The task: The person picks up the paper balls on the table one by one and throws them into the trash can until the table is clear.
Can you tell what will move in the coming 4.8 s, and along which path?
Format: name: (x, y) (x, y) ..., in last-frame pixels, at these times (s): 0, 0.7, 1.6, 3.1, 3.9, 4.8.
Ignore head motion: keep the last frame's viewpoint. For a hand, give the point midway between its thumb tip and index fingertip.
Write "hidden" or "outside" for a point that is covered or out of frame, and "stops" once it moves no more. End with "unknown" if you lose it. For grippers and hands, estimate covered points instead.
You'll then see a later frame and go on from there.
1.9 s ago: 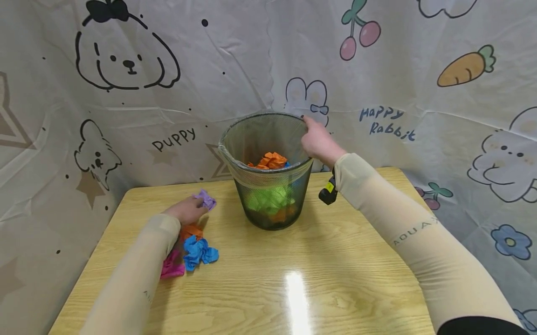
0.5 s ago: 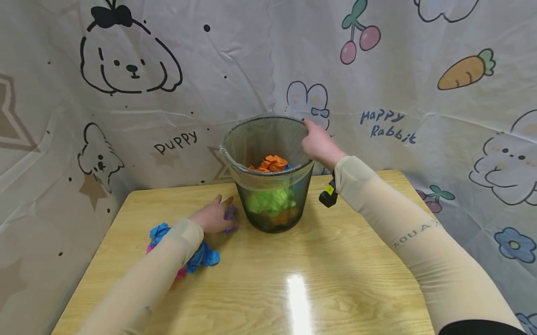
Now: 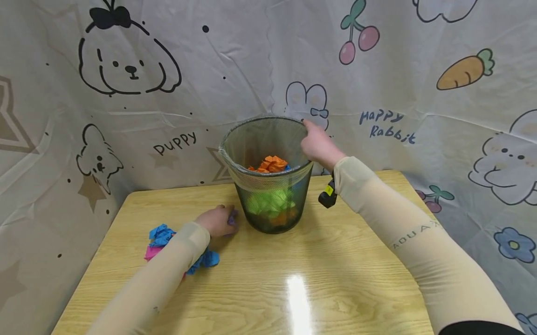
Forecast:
purple paper ball: (231, 219) (220, 219) (189, 162) (256, 142) (274, 170) (274, 170)
left hand: (230, 215) (220, 213) (191, 159) (255, 141) (245, 134) (191, 170)

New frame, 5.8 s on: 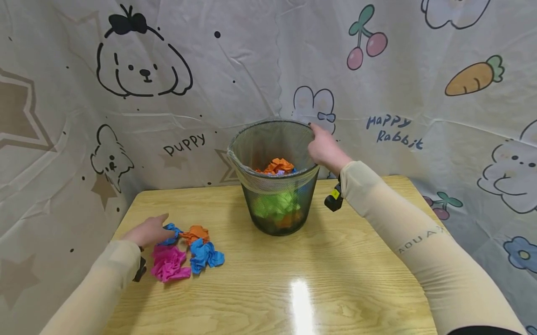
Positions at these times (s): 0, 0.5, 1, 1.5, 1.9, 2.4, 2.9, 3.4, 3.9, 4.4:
blue paper ball: (171, 234) (174, 232) (175, 232) (176, 230) (175, 225) (174, 217) (172, 209) (172, 198) (176, 176) (178, 157)
left hand: (170, 222) (177, 228) (178, 229) (178, 230) (178, 223) (177, 214) (177, 205) (176, 191) (177, 170) (178, 151)

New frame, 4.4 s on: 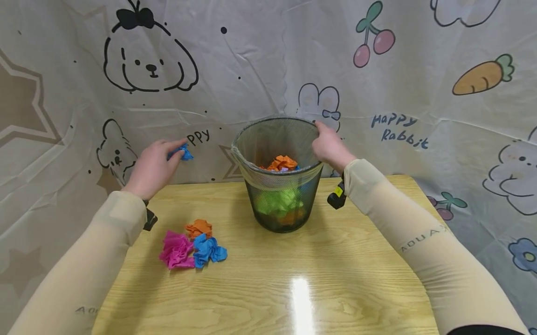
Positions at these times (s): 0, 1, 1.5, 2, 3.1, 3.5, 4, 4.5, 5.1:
blue paper ball: (184, 153) (222, 128) (256, 127) (264, 136) (264, 161) stops
left hand: (184, 147) (223, 124) (257, 125) (265, 131) (268, 129) unknown

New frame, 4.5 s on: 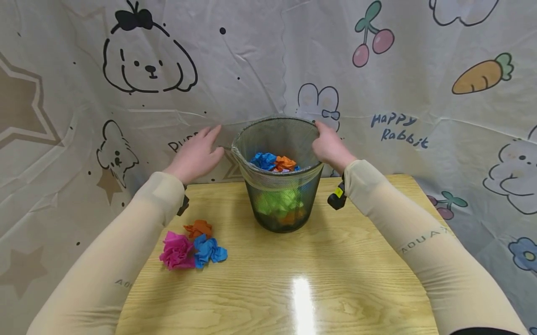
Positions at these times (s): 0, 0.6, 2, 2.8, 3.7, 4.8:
orange paper ball: (199, 229) (199, 229) (199, 229) (205, 227) (205, 226) (184, 198)
left hand: (218, 136) (214, 169) (206, 212) (206, 223) (206, 228) (190, 199)

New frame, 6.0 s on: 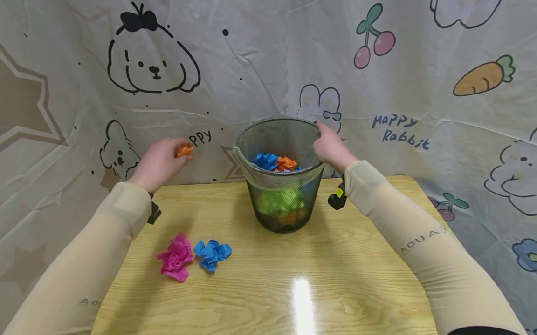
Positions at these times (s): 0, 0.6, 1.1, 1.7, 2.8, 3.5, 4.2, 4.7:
orange paper ball: (184, 151) (195, 133) (206, 122) (244, 123) (277, 148) (266, 193) stops
left hand: (190, 152) (201, 134) (212, 125) (246, 126) (278, 149) (282, 143) (264, 132) (236, 126)

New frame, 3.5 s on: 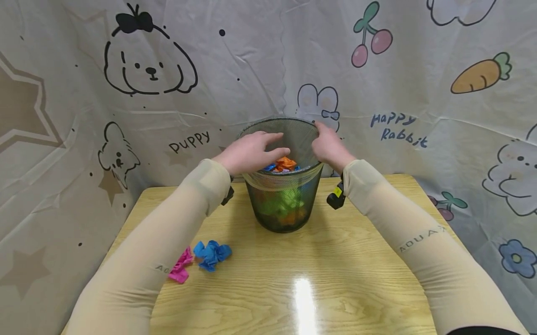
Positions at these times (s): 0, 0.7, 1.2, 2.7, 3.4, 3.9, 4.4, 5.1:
left hand: (280, 143) (262, 132) (234, 127) (227, 207) (224, 245) (218, 256) (212, 253) (212, 244)

